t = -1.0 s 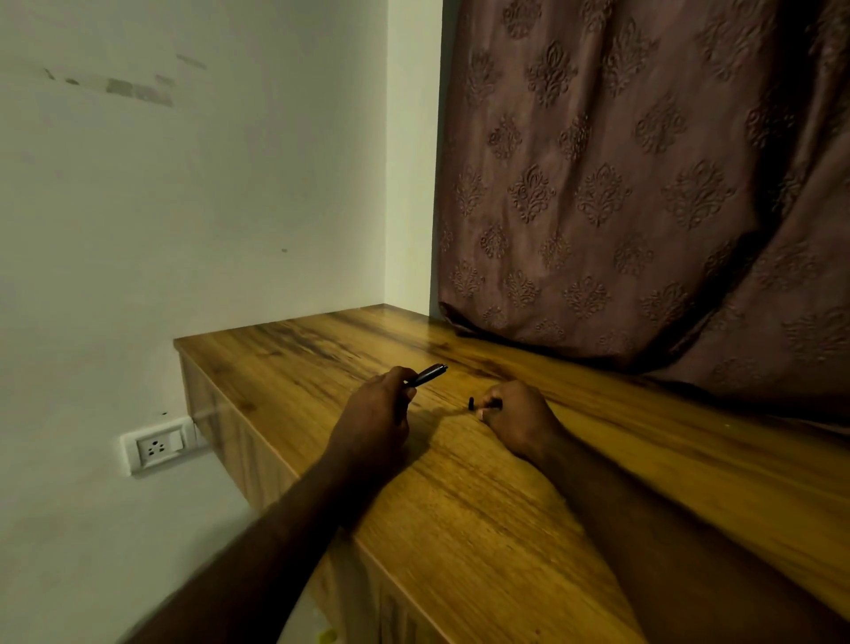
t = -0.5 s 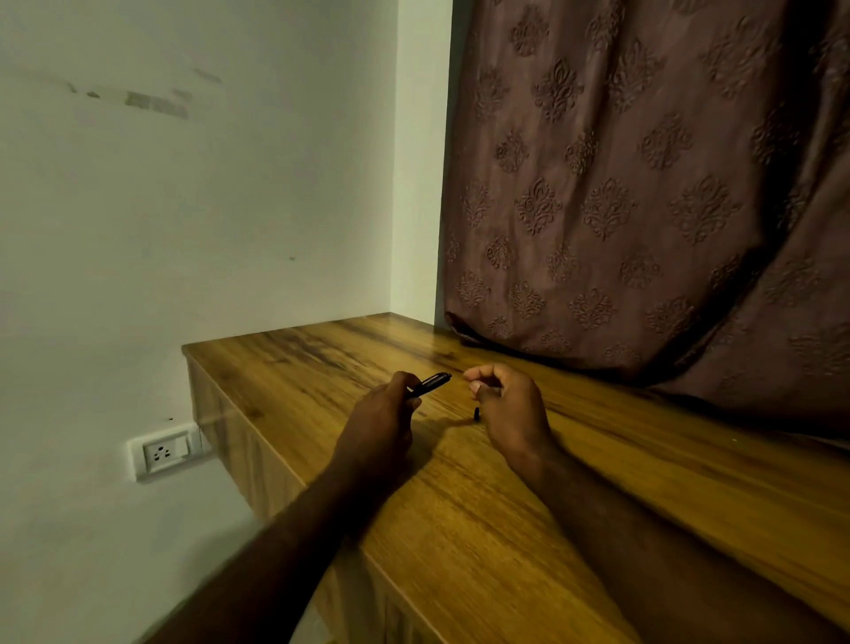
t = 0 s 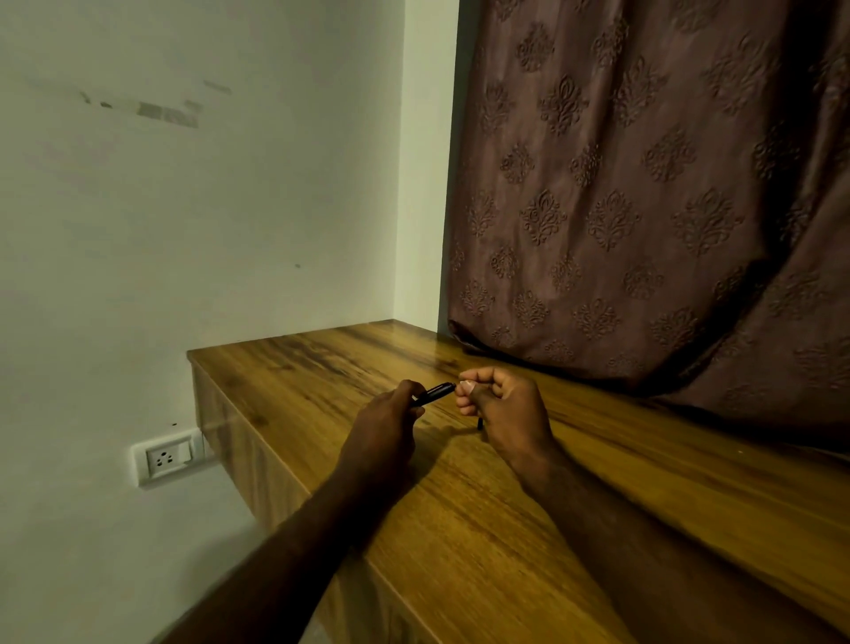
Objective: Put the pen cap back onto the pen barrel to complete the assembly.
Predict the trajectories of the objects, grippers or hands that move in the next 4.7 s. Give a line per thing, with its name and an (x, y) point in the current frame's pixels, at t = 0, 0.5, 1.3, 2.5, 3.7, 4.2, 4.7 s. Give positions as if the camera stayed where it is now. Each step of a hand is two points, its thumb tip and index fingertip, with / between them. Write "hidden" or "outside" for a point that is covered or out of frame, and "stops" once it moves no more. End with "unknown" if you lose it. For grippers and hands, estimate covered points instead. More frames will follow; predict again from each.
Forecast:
black pen barrel: (432, 394) (434, 402) (435, 406) (434, 411) (438, 414) (438, 426) (414, 429)
left hand: (419, 410)/(427, 391) (419, 412)/(430, 392) (421, 416)/(434, 399) (421, 422)/(430, 403) (424, 433)/(434, 420) (434, 441)/(430, 445) (382, 432)/(385, 428)
right hand: (467, 384)/(460, 377) (468, 395)/(458, 393) (466, 399)/(461, 401) (483, 408)/(477, 401) (467, 401)/(462, 410) (454, 424)/(452, 423) (441, 424)/(441, 431)

